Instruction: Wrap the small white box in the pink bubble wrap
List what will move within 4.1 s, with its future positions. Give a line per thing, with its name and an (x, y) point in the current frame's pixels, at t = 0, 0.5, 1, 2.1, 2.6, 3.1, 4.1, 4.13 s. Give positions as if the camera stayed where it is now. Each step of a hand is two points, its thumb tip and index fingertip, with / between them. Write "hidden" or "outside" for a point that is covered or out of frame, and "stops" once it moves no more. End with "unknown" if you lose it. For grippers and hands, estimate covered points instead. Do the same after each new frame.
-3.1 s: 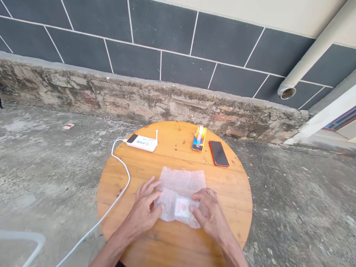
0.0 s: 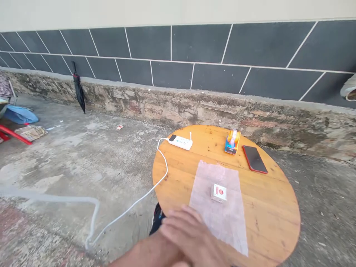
small white box with red logo: (219, 193) (219, 193) (219, 193) (219, 193) (221, 191) (257, 194) (260, 195) (260, 195)

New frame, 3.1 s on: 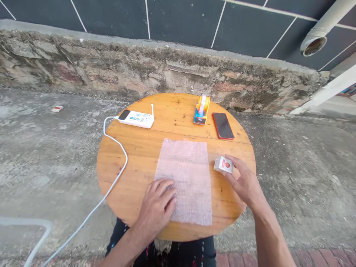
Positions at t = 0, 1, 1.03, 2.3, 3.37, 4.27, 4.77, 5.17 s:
small white box with red logo: (224, 165) (227, 166) (227, 166) (180, 173) stops
left hand: (171, 196)/(178, 192) (172, 186)/(177, 171) (172, 186)/(177, 170) (167, 199)/(173, 192) (164, 202)/(170, 194) (166, 204)/(172, 209) unknown
right hand: (224, 170)/(223, 156) (192, 191)/(187, 177) (192, 193)/(186, 179) (185, 180)/(179, 164) (191, 213)/(185, 200) (227, 192)/(221, 183) (276, 115)/(268, 118) (235, 213)/(234, 198)

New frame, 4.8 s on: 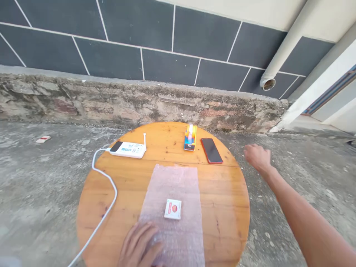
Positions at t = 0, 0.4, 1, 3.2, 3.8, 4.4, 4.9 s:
pink bubble wrap sheet: (173, 215) (173, 215) (173, 194) (171, 213) (171, 213) (173, 206) (175, 192)
right hand: (250, 140)/(245, 142) (230, 250)/(226, 230) (192, 219)/(190, 222) (214, 232)/(211, 222) (183, 213)/(179, 189) (181, 213)/(177, 191) (195, 210)/(194, 193)

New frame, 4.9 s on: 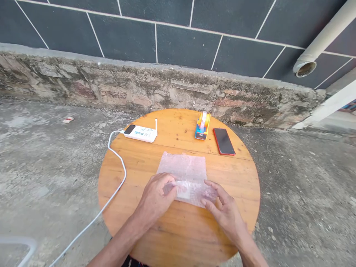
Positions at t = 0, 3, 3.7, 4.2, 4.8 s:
left hand: (174, 187)/(176, 189) (175, 192)/(163, 159) (175, 187)/(175, 188) stops
right hand: (205, 199)/(205, 183) (220, 193)/(222, 171) (196, 185)/(192, 175) (193, 180)/(191, 172) (201, 203)/(189, 194)

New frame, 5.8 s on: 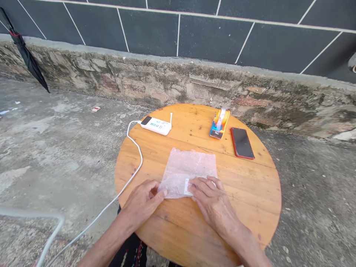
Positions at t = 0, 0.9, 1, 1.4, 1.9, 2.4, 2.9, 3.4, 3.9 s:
pink bubble wrap sheet: (190, 174) (192, 173) (191, 173) (191, 174) (193, 171) (195, 171) (195, 170) (198, 169) (201, 171)
left hand: (166, 190)/(161, 197) (176, 179)/(172, 167) (178, 181)/(169, 166) (179, 189)/(176, 194) (183, 182)/(181, 185) (185, 181)/(184, 187) (183, 179)/(182, 184) (187, 187)/(190, 184) (185, 191)/(195, 191)

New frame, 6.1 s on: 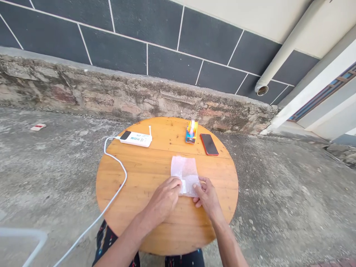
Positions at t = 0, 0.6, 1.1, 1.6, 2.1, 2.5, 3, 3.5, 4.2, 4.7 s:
left hand: (175, 190)/(184, 195) (175, 191)/(184, 194) (176, 190)/(183, 194) (177, 191)/(183, 195) (179, 190)/(184, 194) (176, 190)/(182, 193) (176, 191)/(183, 195) (171, 198)/(181, 195) (179, 187)/(178, 188) (175, 190)/(179, 189)
right hand: (194, 183)/(197, 179) (193, 184)/(193, 189) (191, 185)/(194, 190) (189, 184)/(189, 187) (185, 185)/(181, 187) (186, 188)/(186, 174) (188, 186)/(184, 175) (184, 189)/(181, 174) (188, 192)/(185, 172) (190, 165)/(182, 165)

